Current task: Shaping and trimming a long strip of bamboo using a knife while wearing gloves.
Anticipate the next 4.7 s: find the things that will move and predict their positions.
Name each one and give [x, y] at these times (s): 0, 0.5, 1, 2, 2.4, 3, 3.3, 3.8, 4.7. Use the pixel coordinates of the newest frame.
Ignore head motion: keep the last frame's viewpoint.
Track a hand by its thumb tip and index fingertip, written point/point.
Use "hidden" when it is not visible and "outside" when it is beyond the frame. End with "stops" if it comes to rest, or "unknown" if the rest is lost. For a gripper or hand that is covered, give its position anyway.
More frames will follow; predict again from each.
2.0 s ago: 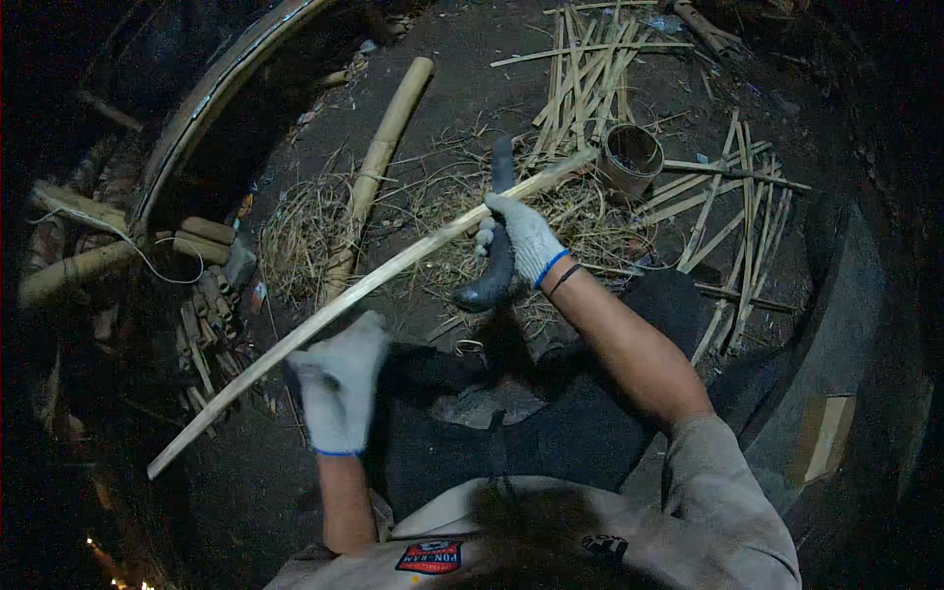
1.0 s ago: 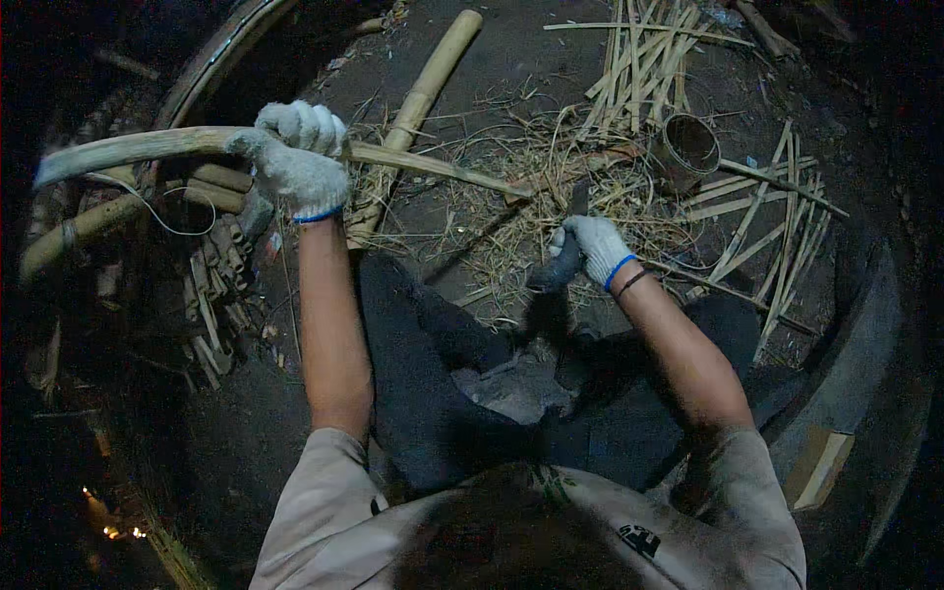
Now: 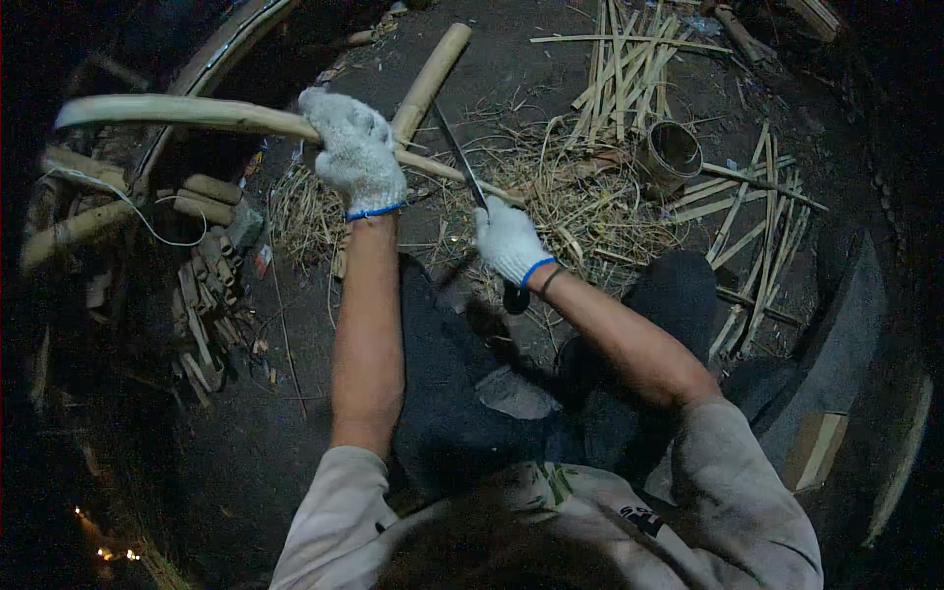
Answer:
long bamboo strip: [302, 128] [284, 136] [310, 127] [308, 121] [317, 126] [308, 134] [319, 135] [306, 135] [330, 101]
dark-handled knife: [469, 177] [418, 161] [475, 170] [445, 172] [476, 170] [423, 167] [477, 181] [427, 170] [503, 211]
left hand: [309, 119]/[323, 89] [284, 150]/[284, 102] [331, 102]/[317, 69] [302, 114]/[309, 75] [309, 111]/[321, 80] [282, 116]/[311, 102] [304, 116]/[313, 94] [302, 111]/[304, 108] [336, 74]/[353, 87]
right hand: [478, 211]/[488, 214] [448, 209]/[459, 205] [486, 210]/[495, 212] [462, 213]/[470, 204] [487, 211]/[498, 207] [457, 215]/[469, 208] [486, 220]/[493, 215] [461, 217]/[463, 209] [509, 234]/[518, 236]

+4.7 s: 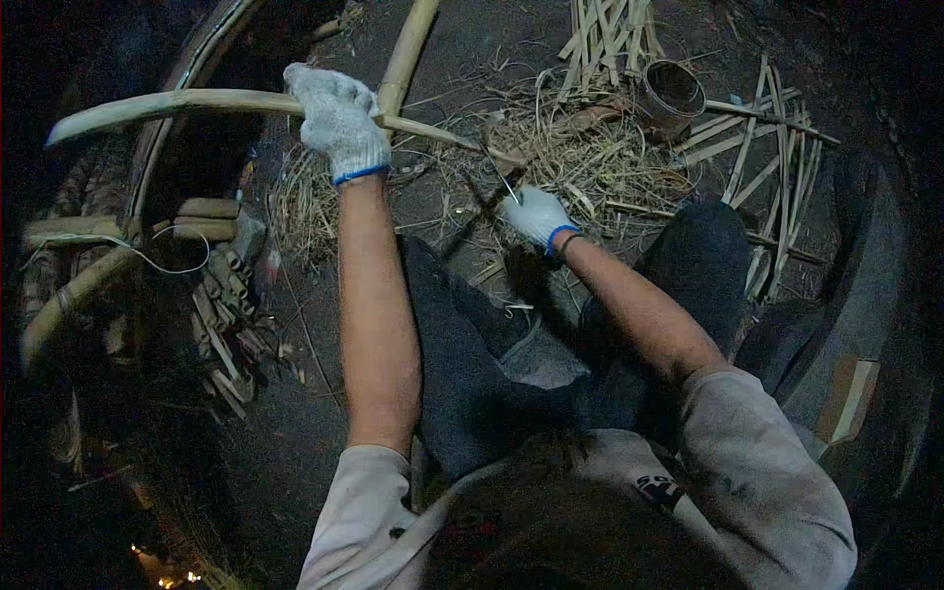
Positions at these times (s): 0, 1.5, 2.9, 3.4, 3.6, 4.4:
long bamboo strip: [295, 105] [372, 95] [383, 90] [386, 85] [374, 89] [378, 93]
dark-handled knife: [503, 178] [519, 173] [528, 170] [527, 165] [504, 161] [477, 153]
left hand: [295, 77]/[315, 85] [286, 58]/[297, 47] [288, 54]/[307, 35] [289, 55]/[307, 33] [288, 56]/[291, 44] [287, 66]/[298, 52]
right hand: [513, 202]/[523, 202] [526, 197]/[533, 206] [534, 204]/[540, 204] [533, 192]/[538, 190] [505, 187]/[513, 187] [485, 173]/[493, 176]

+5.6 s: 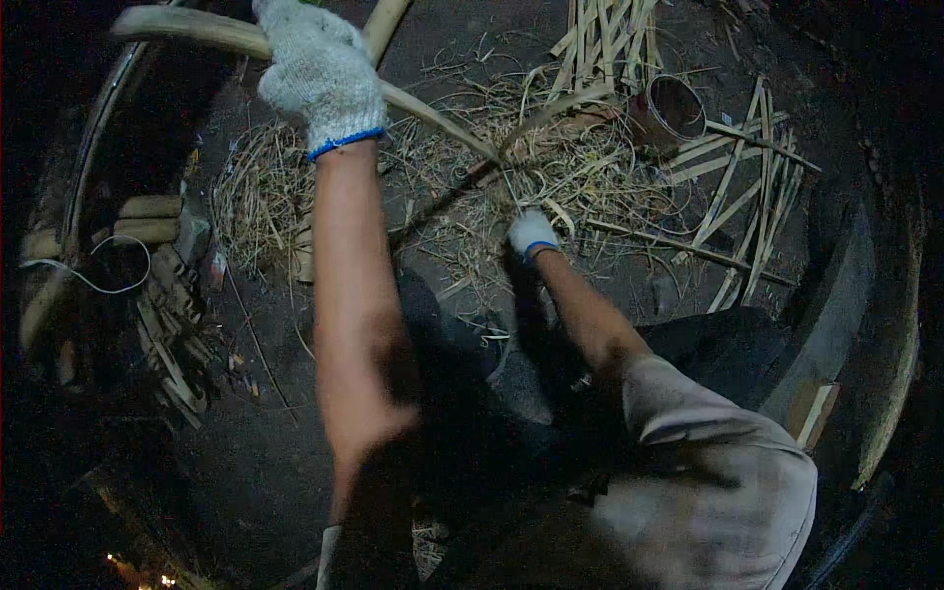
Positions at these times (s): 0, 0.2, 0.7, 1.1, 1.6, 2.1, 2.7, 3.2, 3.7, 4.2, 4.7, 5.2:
long bamboo strip: [381, 91] [361, 102] [354, 92] [344, 94] [356, 95] [364, 89] [350, 89] [339, 100] [334, 97] [354, 91] [342, 104] [349, 104]
dark-handled knife: [510, 187] [488, 186] [442, 143] [430, 129] [436, 137] [477, 146] [458, 140] [460, 168] [473, 185] [505, 190] [408, 138] [458, 153]
left hand: [262, 42]/[278, 14] [254, 42]/[262, 19] outside/[297, 52] outside/[283, 53] outside/[305, 40] outside/[299, 45] outside/[293, 27] [255, 1]/[270, 45] [251, 2]/[263, 52] outside/[288, 45] [258, 105]/[263, 64] [275, 97]/[268, 51]
right hand: [508, 222]/[518, 217] [488, 219]/[497, 226] [452, 185]/[461, 192] [444, 177]/[455, 189] [443, 171]/[451, 185] [475, 190]/[481, 200] [465, 178]/[474, 182] [466, 203]/[475, 206] [476, 205]/[480, 207] [500, 240]/[508, 242] [424, 183]/[436, 192] [452, 186]/[464, 191]

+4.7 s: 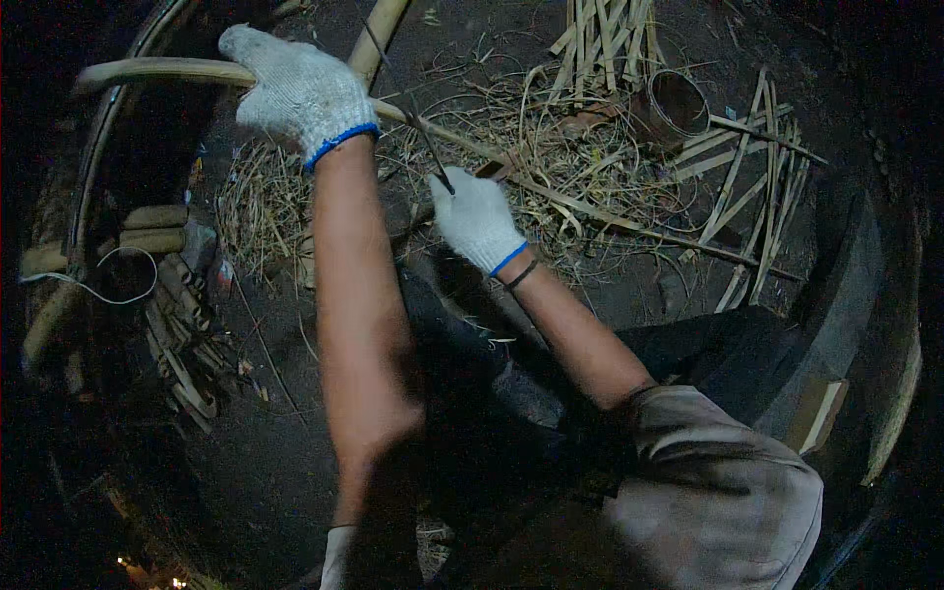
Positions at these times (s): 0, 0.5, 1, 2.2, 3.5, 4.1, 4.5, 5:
long bamboo strip: [354, 102] [361, 102] [347, 113] [361, 101] [344, 102] [368, 96] [366, 82] [373, 89]
dark-handled knife: [422, 136] [473, 150] [400, 143] [485, 175] [476, 160] [527, 180] [482, 151] [465, 131]
left hand: [269, 105]/[272, 63] [285, 96]/[277, 50] [295, 81]/[249, 76] [268, 97]/[260, 69] [222, 100]/[228, 50] [289, 75]/[294, 54] outside/[298, 51] outside/[307, 57]
right hand: [439, 181]/[451, 190] [467, 184]/[479, 189] [433, 189]/[448, 207] [481, 200]/[495, 208] [485, 202]/[491, 204] [519, 221]/[530, 225] [488, 192]/[496, 204] [479, 187]/[488, 183]

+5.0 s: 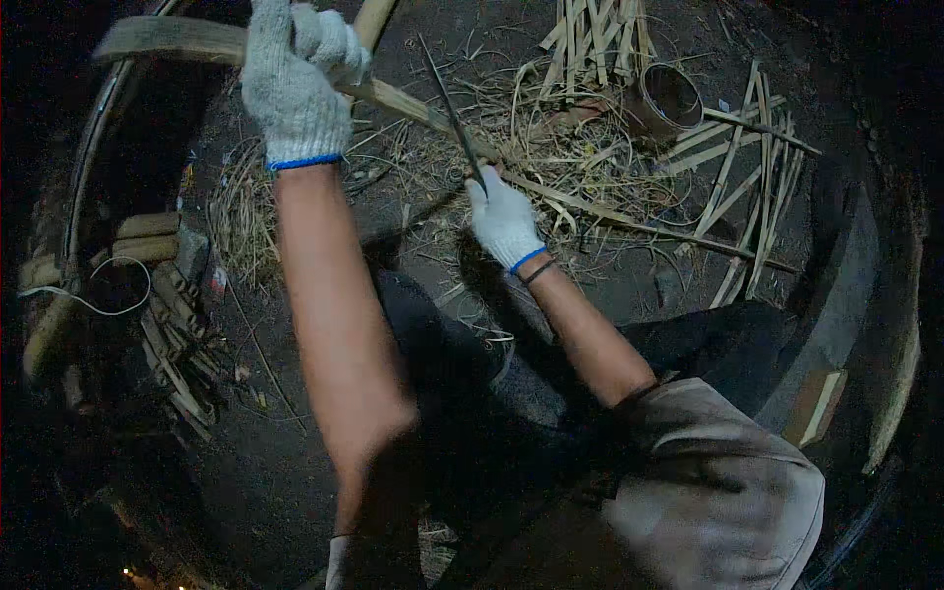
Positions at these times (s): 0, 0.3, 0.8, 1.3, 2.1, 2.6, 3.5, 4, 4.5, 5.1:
long bamboo strip: [363, 88] [358, 92] [352, 87] [361, 81] [352, 81] [357, 85] [363, 83] [352, 58] [397, 72] [384, 76]
dark-handled knife: [459, 128] [467, 136] [469, 154] [486, 142] [491, 155] [492, 155] [517, 182] [510, 163] [459, 94] [461, 113]
left hand: outside/[295, 58] outside/[292, 52] outside/[284, 53] outside/[295, 44] outside/[276, 50] outside/[291, 42] outside/[295, 43] [273, 18]/[314, 44] [252, 10]/[339, 45] [214, 38]/[308, 57]
right hand: [474, 185]/[483, 181] [476, 178]/[483, 184] [476, 182]/[481, 188] [491, 180]/[499, 189] [491, 188]/[496, 196] [501, 194]/[508, 203] [513, 217]/[520, 220] [516, 201]/[521, 209] [461, 157]/[474, 162] [456, 168]/[466, 177]

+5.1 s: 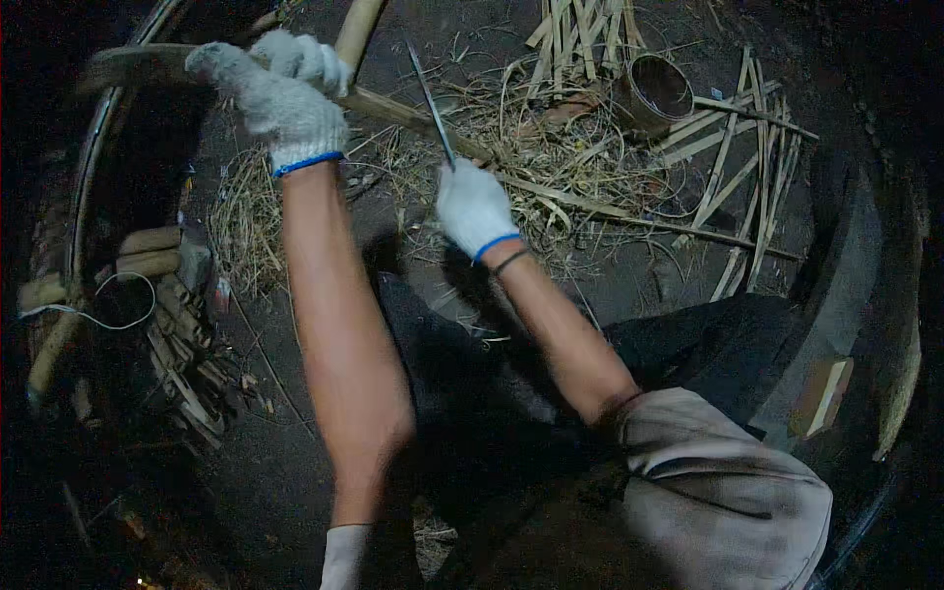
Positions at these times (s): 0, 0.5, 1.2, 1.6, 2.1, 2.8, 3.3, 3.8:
long bamboo strip: [351, 97] [337, 108] [338, 100] [419, 55] [324, 96] [343, 102] [340, 113] [355, 94]
dark-handled knife: [438, 122] [415, 128] [451, 148] [552, 152] [496, 180] [397, 125] [408, 122] [467, 137]
left hand: [188, 77]/[278, 86] [177, 85]/[265, 92] [189, 69]/[274, 78] [192, 65]/[280, 72] [178, 98]/[272, 82] [219, 42]/[288, 79] [255, 51]/[269, 59] [241, 56]/[257, 55]
right hand: [436, 177]/[448, 184] [442, 194]/[450, 193] [464, 200]/[469, 208] [486, 203]/[492, 206] [498, 220]/[507, 224] [432, 183]/[445, 186] [431, 179]/[447, 182] [458, 198]/[465, 191]

